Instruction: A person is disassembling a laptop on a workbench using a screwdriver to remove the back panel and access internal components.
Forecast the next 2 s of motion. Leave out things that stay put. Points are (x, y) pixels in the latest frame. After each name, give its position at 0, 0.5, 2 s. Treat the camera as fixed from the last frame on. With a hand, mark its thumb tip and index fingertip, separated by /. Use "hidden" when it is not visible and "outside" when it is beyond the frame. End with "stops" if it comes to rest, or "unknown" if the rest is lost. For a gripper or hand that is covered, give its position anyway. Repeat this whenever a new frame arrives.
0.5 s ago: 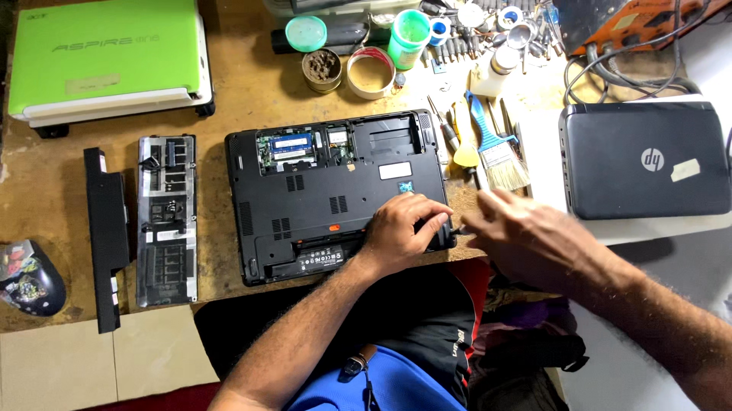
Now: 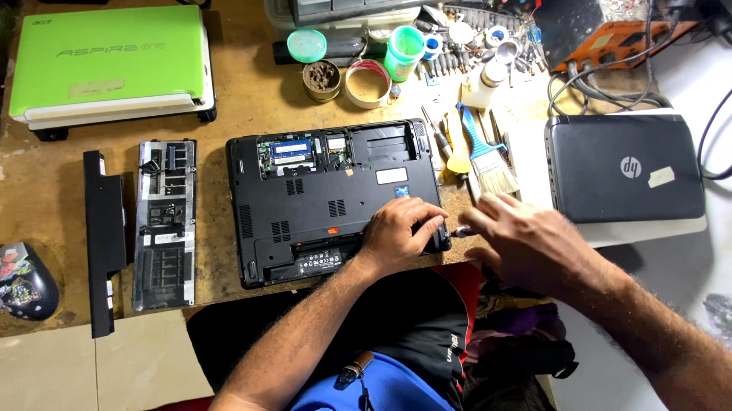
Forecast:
silver and black screwdriver: (464, 232) (469, 230) (495, 228)
left hand: (444, 218)/(443, 217) (443, 215)/(444, 215) (438, 234)/(437, 232)
right hand: (495, 233)/(448, 222) (493, 226)/(444, 222) (504, 236)/(509, 229)

